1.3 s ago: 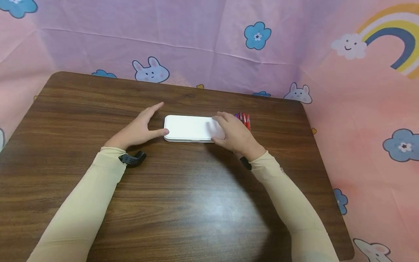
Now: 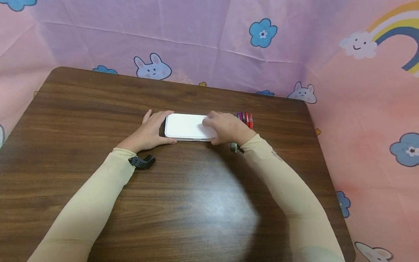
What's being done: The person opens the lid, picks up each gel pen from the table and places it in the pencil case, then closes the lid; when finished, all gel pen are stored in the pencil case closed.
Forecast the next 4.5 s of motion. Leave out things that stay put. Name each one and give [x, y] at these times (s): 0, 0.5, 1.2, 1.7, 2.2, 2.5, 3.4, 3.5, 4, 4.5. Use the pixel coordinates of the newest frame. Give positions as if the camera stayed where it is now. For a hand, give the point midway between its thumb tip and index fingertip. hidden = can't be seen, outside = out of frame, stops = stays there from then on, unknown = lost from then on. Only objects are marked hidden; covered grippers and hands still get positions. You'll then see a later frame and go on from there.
white pencil case lid: [194, 126] [194, 124] [195, 109] [197, 102] [196, 106] [197, 101] stops
pink-capped gel pen: [252, 134] [252, 134] [252, 134] [252, 134] [252, 134] [252, 134] [255, 133] [257, 134] [260, 135] [261, 133]
right hand: [202, 134] [200, 131] [212, 106] [218, 93] [212, 102] [218, 100] [249, 137] [251, 138] [255, 140] [259, 139]

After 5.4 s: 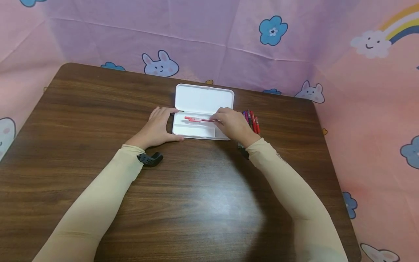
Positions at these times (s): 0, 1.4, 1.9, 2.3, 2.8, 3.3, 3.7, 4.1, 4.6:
clear gel pen with red cap: [262, 134] [262, 134] [262, 136] [261, 136] [265, 134] [265, 132] [269, 132] [255, 120] [209, 118]
right hand: [205, 122] [257, 125] [256, 138] [255, 139] [259, 140] [262, 139] [267, 138] [254, 129] [213, 123]

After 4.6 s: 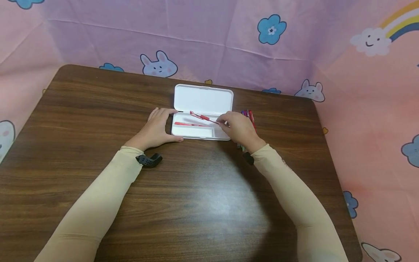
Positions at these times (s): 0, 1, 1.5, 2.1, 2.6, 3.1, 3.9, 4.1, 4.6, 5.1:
clear gel pen with red cap: [208, 119] [195, 123] stops
solid red gel pen: [255, 128] [255, 128] [255, 128] [255, 128] [255, 127] [257, 127] [263, 128] [248, 121] [204, 116] [194, 119]
right hand: [212, 124] [196, 122] [206, 118] [255, 128] [249, 132] [254, 135] [262, 136] [248, 130] [208, 120] [197, 121]

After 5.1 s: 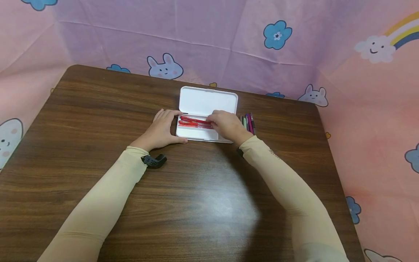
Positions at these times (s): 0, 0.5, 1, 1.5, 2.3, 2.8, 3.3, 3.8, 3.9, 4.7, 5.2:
clear gel pen with black cap: [256, 132] [256, 132] [256, 132] [256, 132] [255, 131] [256, 132] [260, 133] [261, 134] [262, 134] [226, 119] [204, 118]
right hand: [202, 122] [202, 122] [223, 121] [260, 130] [249, 135] [250, 135] [254, 137] [259, 142] [261, 142] [231, 126] [209, 120]

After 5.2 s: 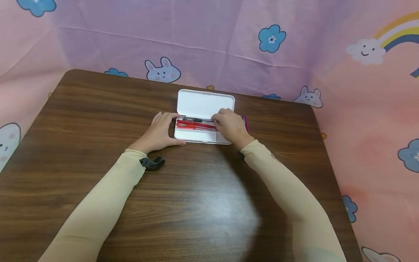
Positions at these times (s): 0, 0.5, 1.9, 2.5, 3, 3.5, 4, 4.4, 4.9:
magenta gel pen: [250, 133] [250, 133] [250, 133] [250, 133] [249, 132] [252, 131] [253, 130] [259, 131] [224, 118]
right hand: [207, 122] [203, 124] [214, 122] [248, 134] [244, 137] [248, 140] [252, 140] [259, 139] [229, 125]

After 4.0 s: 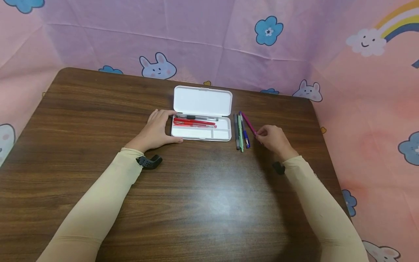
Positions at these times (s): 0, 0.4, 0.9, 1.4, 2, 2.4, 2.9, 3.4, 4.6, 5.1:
magenta gel pen: [251, 127] [257, 127] [220, 115] [195, 117] stops
clear gel pen with blue cap: [245, 131] [245, 131] [245, 131] [245, 131] [245, 131] [245, 131] [245, 131] [244, 131] [253, 130] [233, 118]
right hand: [250, 137] [257, 136] [226, 122] [201, 119] [201, 119] [226, 119] [246, 130] [240, 133] [253, 139] [238, 124]

